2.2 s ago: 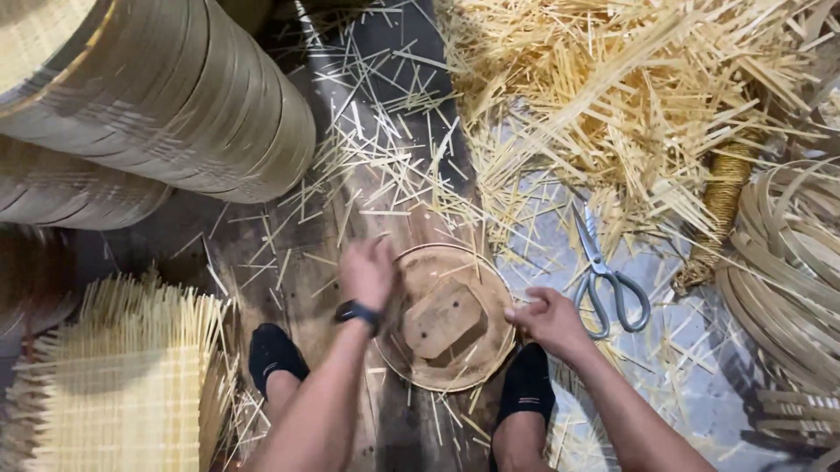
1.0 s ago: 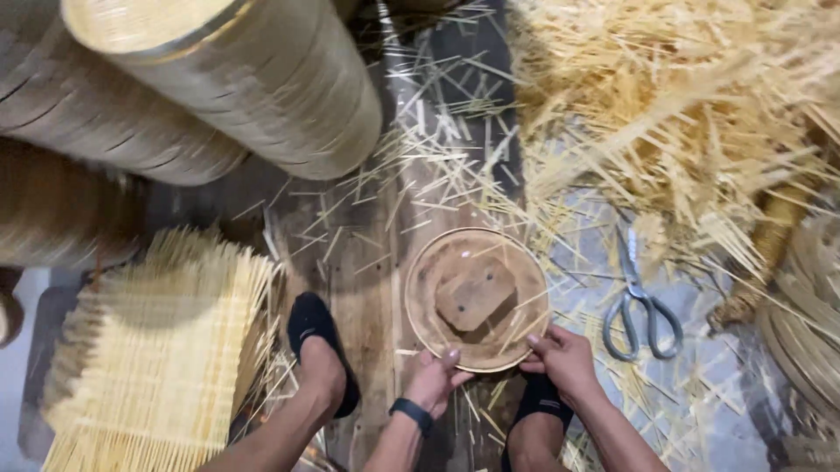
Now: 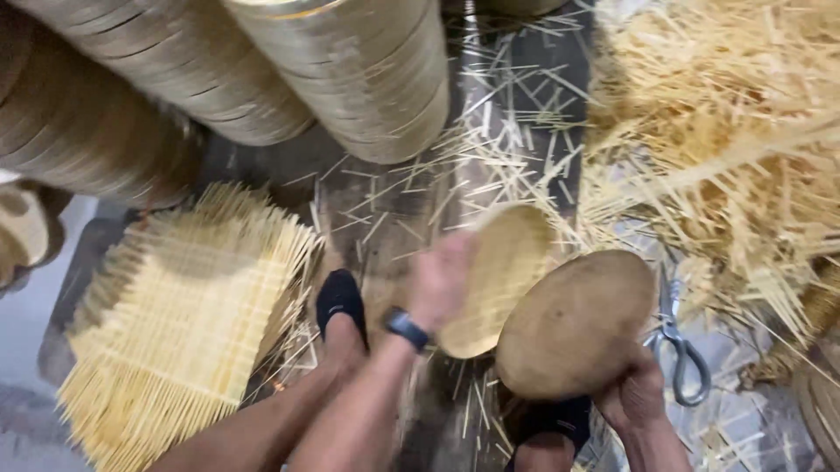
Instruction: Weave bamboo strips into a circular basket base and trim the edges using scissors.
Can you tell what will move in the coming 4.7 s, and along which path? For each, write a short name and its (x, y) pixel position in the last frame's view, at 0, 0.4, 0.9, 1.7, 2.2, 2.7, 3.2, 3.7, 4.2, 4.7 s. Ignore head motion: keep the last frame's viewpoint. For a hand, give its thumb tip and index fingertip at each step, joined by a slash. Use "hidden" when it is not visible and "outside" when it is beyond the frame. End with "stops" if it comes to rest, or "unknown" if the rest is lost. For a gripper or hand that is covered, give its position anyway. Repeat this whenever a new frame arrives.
round wooden mold with handle: (575, 324) (585, 310) (563, 300) (530, 284) (530, 284) (530, 284) (530, 284) hidden hidden hidden
round woven bamboo tray: (496, 278) (480, 275) (532, 293) outside outside outside stops
woven bamboo mat basket base: (186, 321) (186, 321) (186, 321) (186, 321) (186, 321) (186, 321) (185, 286) (534, 296) (545, 289) (543, 280)
left hand: (462, 242)/(470, 233) (420, 205)/(422, 214) (532, 256)/(522, 248) outside/(429, 5) outside (324, 255)/(300, 225) (230, 288)/(229, 289) (495, 383)/(530, 354) (495, 305)/(469, 261) (499, 305)/(475, 265)
right hand: (618, 341)/(588, 313) (632, 346)/(591, 331) (583, 380)/(576, 365) (580, 374)/(575, 362) (578, 374)/(572, 363) (580, 373)/(575, 363) (586, 373)/(579, 362) (646, 353)/(633, 350) (651, 354)/(686, 344) (587, 324)/(618, 307)

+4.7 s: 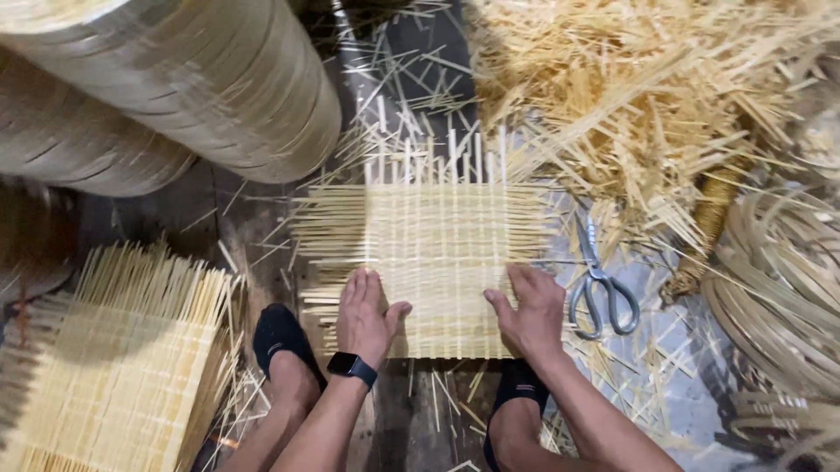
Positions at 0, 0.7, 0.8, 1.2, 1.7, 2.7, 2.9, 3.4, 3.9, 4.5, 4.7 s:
woven bamboo mat basket base: (436, 266) (439, 250) (439, 249) (440, 254) (433, 262) stops
thin bamboo hoop: hidden hidden hidden outside (559, 270) (445, 451) outside (459, 297) (460, 368) (437, 272) (428, 252)
left hand: (407, 302)/(374, 270) (430, 334)/(444, 281) (421, 331)/(443, 282) (433, 342)/(450, 277) (388, 241)/(423, 244) (420, 292)/(443, 363) (415, 290)/(427, 362) (324, 283)/(355, 296) (396, 288)/(410, 311) (316, 242)/(326, 262) (314, 245)/(337, 252)
right hand: (488, 293)/(510, 267) (627, 249)/(667, 232) (717, 243)/(778, 233) outside (636, 321)/(650, 285) (427, 405)/(419, 388) (441, 400)/(429, 383) (599, 259)/(556, 282) (582, 260)/(598, 304) (536, 275)/(527, 240) (530, 266)/(525, 234)

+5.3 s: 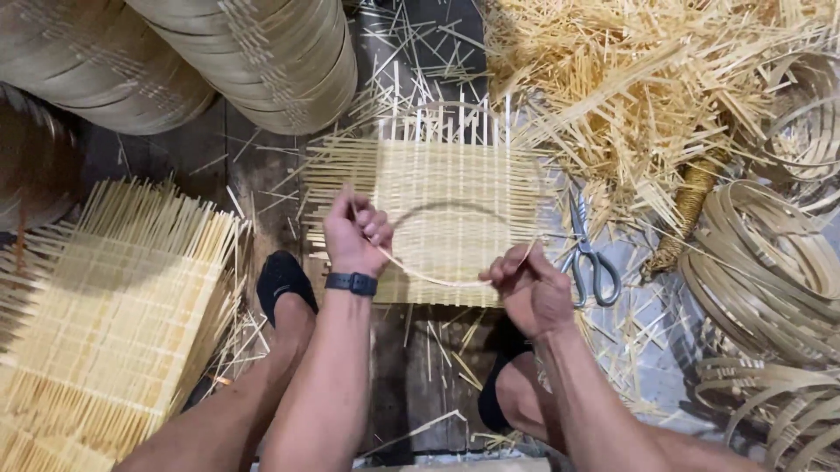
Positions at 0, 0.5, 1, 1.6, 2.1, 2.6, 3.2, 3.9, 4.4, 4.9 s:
woven bamboo mat basket base: (441, 220) (441, 220) (441, 220) (441, 220) (441, 220) (476, 202) (458, 224) (460, 210) (455, 235) (491, 173)
thin bamboo hoop: (449, 194) (455, 220) (456, 211) (455, 220) (451, 222) (470, 212) (458, 231) (460, 213) (455, 237) hidden
left hand: (342, 186)/(358, 204) (382, 206)/(378, 201) (383, 215)/(375, 210) (387, 221)/(379, 217) (385, 224)/(376, 215) (452, 148)/(450, 150) (447, 162)/(444, 166) (455, 130)/(437, 157) (405, 158)/(403, 181) (467, 188)/(440, 173)
right hand: (541, 237)/(518, 254) (525, 221)/(532, 213) (525, 212)/(531, 206) (526, 215)/(533, 212) (517, 217)/(527, 204) (429, 294)/(431, 234) (472, 166)/(470, 154) (497, 140)/(485, 144) (504, 158)/(495, 163) (681, 223)/(677, 224)

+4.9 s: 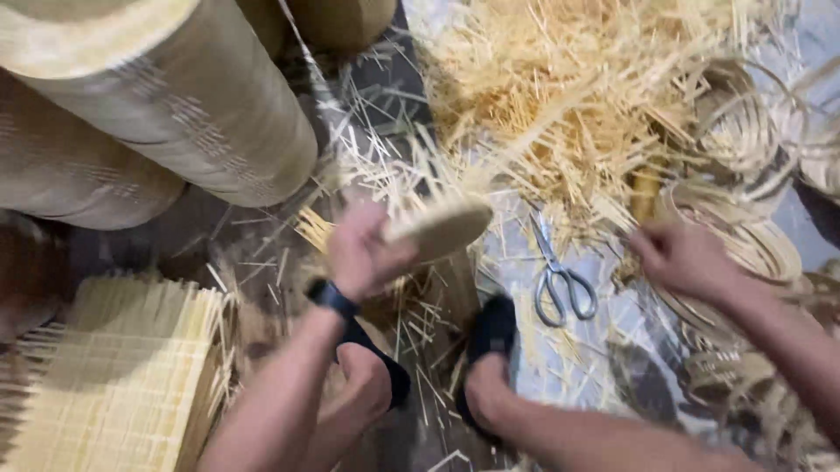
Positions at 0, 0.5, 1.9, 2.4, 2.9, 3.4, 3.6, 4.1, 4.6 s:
round wooden mold with handle: hidden (420, 266) (414, 274) (428, 284) (432, 288) (431, 284) (428, 285) (432, 296) (421, 297)
woven bamboo mat basket base: (436, 226) (416, 267) (416, 272) (425, 282) (427, 289) (424, 287) (424, 286) (427, 296) (418, 295)
grey metal scissors: (554, 267) (555, 270) (496, 255) (496, 251) (480, 251) (476, 243) (484, 251) (478, 254) (471, 249)
left hand: (418, 242)/(391, 233) (436, 285)/(384, 263) (452, 285)/(420, 260) (454, 311)/(439, 268) (440, 329)/(445, 284) (447, 306)/(404, 266) (440, 313)/(400, 259) (432, 325)/(416, 259) (405, 320)/(424, 264)
right hand: (621, 241)/(622, 241) (558, 321)/(574, 306) (516, 273)/(523, 261) (512, 264)/(524, 251) (504, 265)/(513, 252) (499, 272)/(512, 253) (515, 271)/(518, 259) (498, 267)/(509, 266) (509, 259)/(514, 248)

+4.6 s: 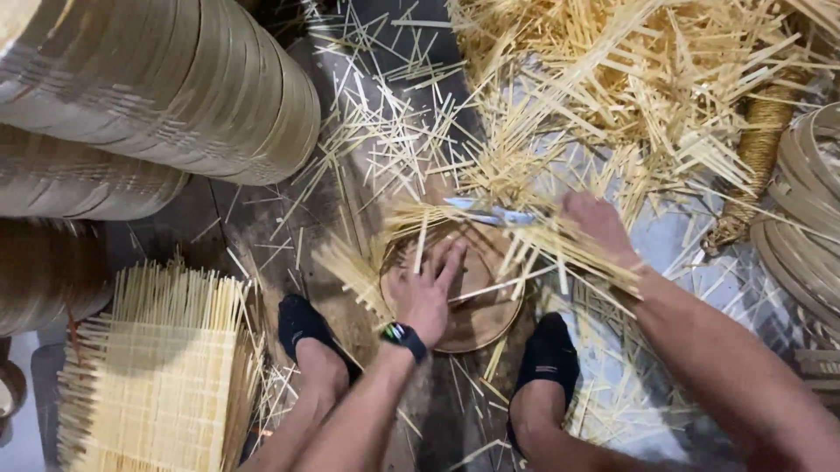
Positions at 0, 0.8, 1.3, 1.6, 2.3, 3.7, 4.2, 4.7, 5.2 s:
round wooden mold with handle: (454, 285) (450, 280) (443, 271) (452, 272) (457, 272) (446, 266) (451, 263) (462, 274) (462, 274)
grey metal scissors: (514, 218) (524, 225) (544, 217) (535, 216) (513, 223) (670, 304) (667, 92) (617, 168) (596, 206)
left hand: (438, 310)/(455, 247) (481, 318)/(472, 268) (483, 303)/(426, 242) (482, 305)/(429, 235) (457, 318)/(461, 246) (476, 293)/(409, 248) (470, 300)/(405, 254) (411, 242)/(394, 221) (471, 221)/(459, 219)
right hand: (564, 228)/(571, 213) (561, 244)/(568, 224) (560, 230)/(566, 219) (561, 226)/(565, 213) (575, 226)/(567, 211) (677, 299)/(683, 296) (680, 113)/(699, 118) (607, 182)/(617, 180) (517, 281)/(524, 288)

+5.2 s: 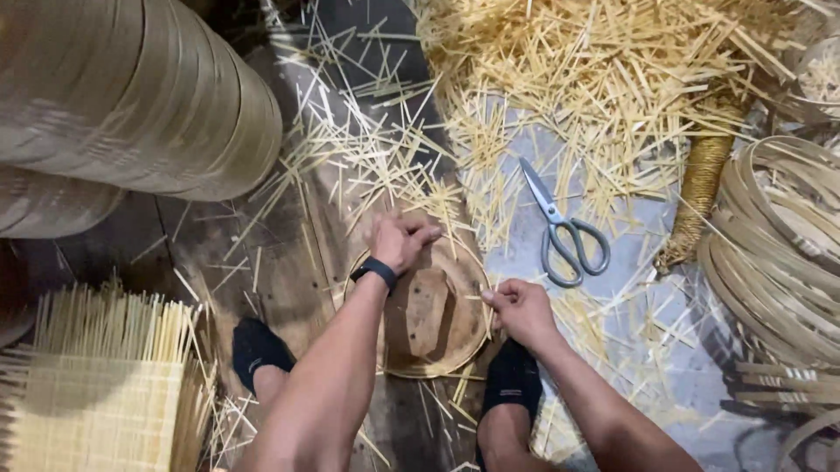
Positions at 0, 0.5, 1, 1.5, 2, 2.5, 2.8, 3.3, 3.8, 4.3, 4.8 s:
round wooden mold with handle: (423, 304) (423, 304) (428, 324) (410, 313) (304, 418) (580, 315) (599, 317) (598, 312) (594, 315) (598, 311) (599, 307)
woven bamboo mat basket base: (420, 304) (433, 293) (437, 307) (426, 290) (394, 271) (399, 291) (388, 283) (403, 197) outside outside outside
left hand: (437, 233)/(425, 231) (367, 263)/(362, 262) (364, 288)/(362, 283) (375, 327)/(380, 319) (355, 312)/(350, 275) (315, 257)/(332, 278) (435, 289)/(410, 259) (354, 284)/(374, 271) outside outside outside
right hand: (485, 296)/(492, 304) (557, 261)/(544, 265) (506, 306)/(509, 310) (485, 321)/(482, 329) (421, 339)/(422, 275) (590, 288)/(623, 244) (569, 297)/(621, 253) (570, 289)/(626, 258) (572, 292)/(623, 265) (575, 290)/(626, 265) (580, 296)/(631, 269)

